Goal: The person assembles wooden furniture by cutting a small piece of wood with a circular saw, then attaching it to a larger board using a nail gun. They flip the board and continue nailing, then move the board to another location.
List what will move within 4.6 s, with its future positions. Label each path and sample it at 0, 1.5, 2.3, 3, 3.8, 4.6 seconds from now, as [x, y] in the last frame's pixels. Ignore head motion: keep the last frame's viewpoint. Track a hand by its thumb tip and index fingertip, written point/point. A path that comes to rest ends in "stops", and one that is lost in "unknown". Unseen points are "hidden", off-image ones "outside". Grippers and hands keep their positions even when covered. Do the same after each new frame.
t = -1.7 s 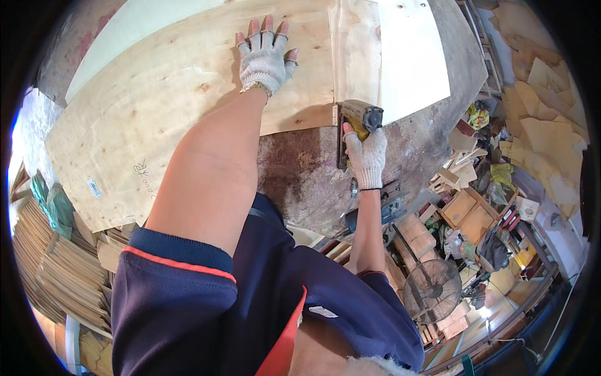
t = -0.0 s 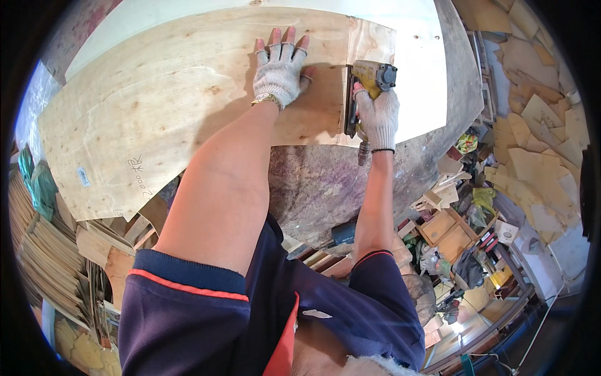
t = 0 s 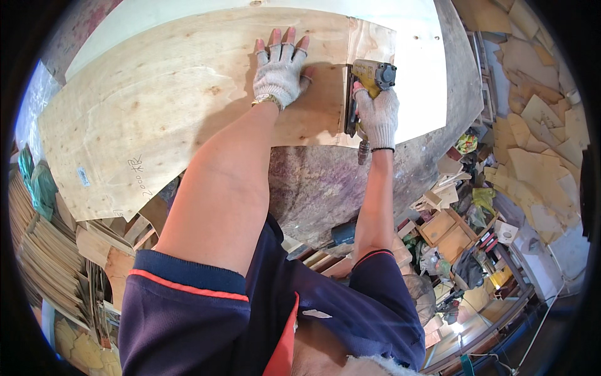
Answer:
yellow pneumatic nail gun: [368, 83] [372, 31] [310, 189] [308, 188] [306, 199] [306, 199]
tan plywood panel with label and handwriting: [202, 94] [202, 94] [202, 94] [167, 79] [178, 61] [143, 96]
left hand: [308, 71]/[306, 36] [308, 69]/[306, 35] [320, 59]/[311, 27] [147, 200]/[145, 189] [100, 176]/[112, 162] [53, 202]/[60, 183]
right hand: [356, 87]/[365, 88] [363, 32]/[368, 38] [304, 186]/[328, 179] [293, 183]/[310, 176] [201, 211]/[208, 200] [125, 188]/[120, 174]

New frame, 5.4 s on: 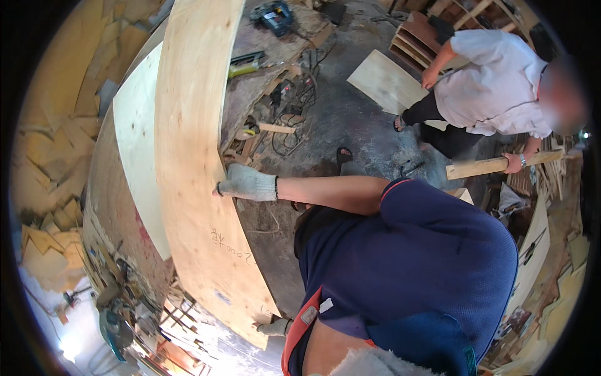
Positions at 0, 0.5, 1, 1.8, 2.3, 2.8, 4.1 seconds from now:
tan plywood panel with label and handwriting: [195, 160] [270, 42] [341, 60] [389, 92] [400, 89] stops
left hand: [208, 305]/[206, 291] [194, 197]/[190, 187] [266, 40]/[269, 42] [369, 28]/[370, 31] [340, 95]/[338, 99] [343, 131]/[339, 133] [318, 218]/[316, 217]
right hand: [218, 193]/[232, 192] [329, 33]/[326, 32] [409, 66]/[405, 64] [457, 105]/[452, 104] [429, 122]/[426, 127] [421, 115]/[419, 119] [257, 150]/[262, 153]

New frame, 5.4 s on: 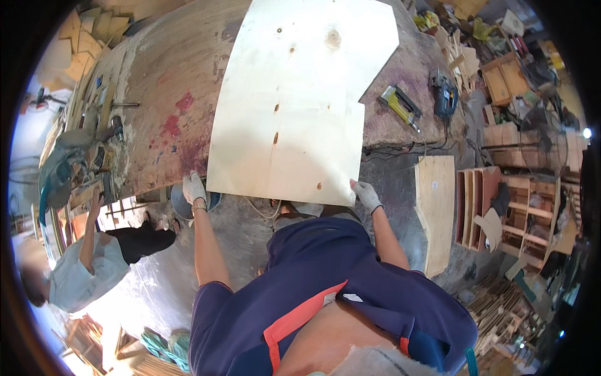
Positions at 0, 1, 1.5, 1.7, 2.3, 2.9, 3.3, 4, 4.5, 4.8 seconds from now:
pale white notched plywood panel: [293, 94] [289, 97] [273, 111] [271, 108] [256, 94] [250, 91] [252, 96] [256, 92] [273, 99] [295, 99]
left hand: [193, 169]/[192, 178] [215, 189]/[211, 189] [240, 223]/[238, 226] [240, 221]/[236, 224] [233, 196]/[222, 198] [222, 180]/[218, 184] [222, 182]/[218, 185] [221, 185]/[218, 190] [215, 184]/[213, 192] [231, 191]/[225, 193]
right hand: [350, 181]/[349, 189] [362, 174]/[361, 187] [371, 170]/[373, 181] [372, 169]/[373, 182] [367, 150]/[365, 162] [357, 137]/[358, 148] [357, 136]/[356, 152] [355, 142]/[355, 155] [353, 144]/[351, 155] [368, 146]/[370, 153]

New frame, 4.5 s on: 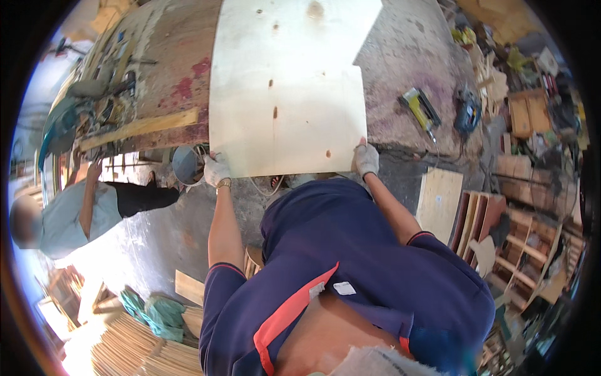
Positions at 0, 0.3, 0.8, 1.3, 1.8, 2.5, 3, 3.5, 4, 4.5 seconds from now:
pale white notched plywood panel: [286, 73] [299, 77] [299, 82] [298, 80] [300, 70] stops
left hand: [216, 152]/[213, 160] [230, 162]/[225, 163] [227, 173]/[226, 169] [227, 174]/[226, 170] [237, 181]/[228, 173] [236, 186]/[228, 183] stops
right hand: [363, 138]/[360, 149] [378, 143]/[380, 151] [380, 161]/[382, 161] [380, 163]/[381, 162] [376, 169]/[380, 166] stops

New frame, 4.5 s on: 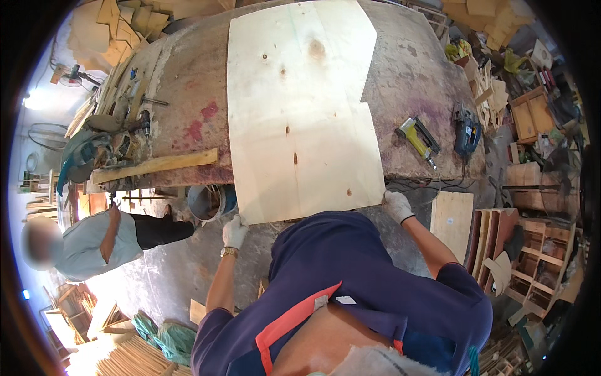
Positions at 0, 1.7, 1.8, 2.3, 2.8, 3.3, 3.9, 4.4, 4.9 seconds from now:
left hand: [245, 222]/[239, 222] [242, 190]/[241, 200] stops
right hand: [383, 200]/[386, 200] [350, 168]/[357, 153] stops

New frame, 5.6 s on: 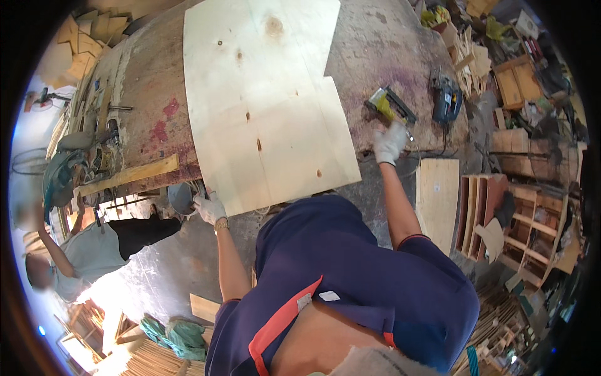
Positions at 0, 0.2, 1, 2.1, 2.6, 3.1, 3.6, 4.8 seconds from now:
yellow pneumatic nail gun: [389, 106] [391, 111] [309, 137] [188, 320] [217, 258] [172, 198] hidden hidden
left hand: [208, 187]/[198, 195] [217, 191]/[206, 196] [278, 171]/[291, 166] [204, 295]/[194, 297] [221, 251]/[232, 242] [170, 192]/[183, 190] [161, 164]/[163, 159] [216, 179]/[218, 185]
right hand: [378, 126]/[393, 117] [397, 134]/[409, 128] [331, 155]/[340, 163] [198, 220]/[181, 210] [177, 178]/[161, 166] [179, 178]/[162, 169] [182, 187]/[164, 172] [314, 189]/[313, 202]

